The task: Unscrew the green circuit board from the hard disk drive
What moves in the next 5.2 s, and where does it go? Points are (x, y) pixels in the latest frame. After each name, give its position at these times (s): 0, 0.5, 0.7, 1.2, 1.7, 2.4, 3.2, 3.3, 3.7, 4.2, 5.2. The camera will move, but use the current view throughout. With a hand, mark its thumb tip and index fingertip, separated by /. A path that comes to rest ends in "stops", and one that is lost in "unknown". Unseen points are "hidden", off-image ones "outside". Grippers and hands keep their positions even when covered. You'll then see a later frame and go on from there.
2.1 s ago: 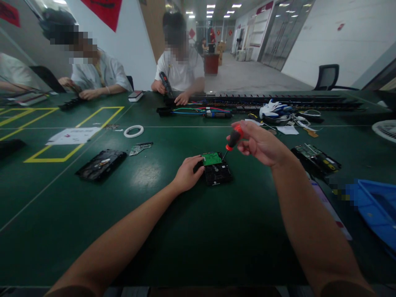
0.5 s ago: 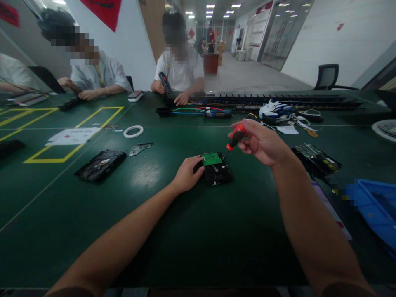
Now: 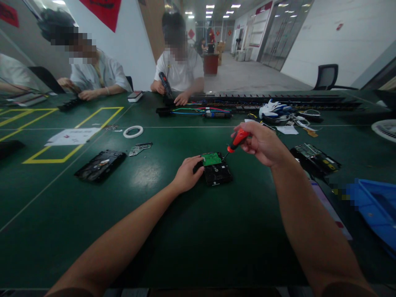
right hand: (239, 124)/(238, 131) (235, 120)/(232, 132) (239, 119)/(235, 126) (241, 124)/(245, 132) (237, 124)/(229, 131) (240, 124)/(239, 130) (235, 122)/(232, 133) (235, 120)/(233, 133) (240, 123)/(240, 133) (235, 125)/(230, 133) (241, 116)/(242, 127)

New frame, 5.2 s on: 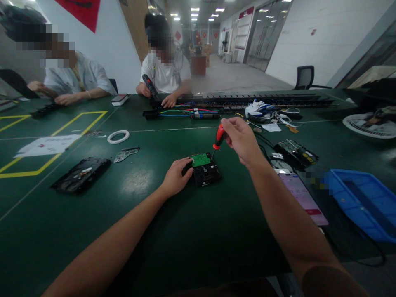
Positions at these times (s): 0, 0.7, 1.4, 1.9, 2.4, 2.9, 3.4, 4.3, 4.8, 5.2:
right hand: (221, 117)/(224, 127) (219, 122)/(215, 130) (218, 122)/(220, 132) (221, 122)/(223, 125) (224, 126)/(223, 122) (220, 133)/(217, 120) (218, 133)/(221, 121) (218, 133)/(217, 123) stops

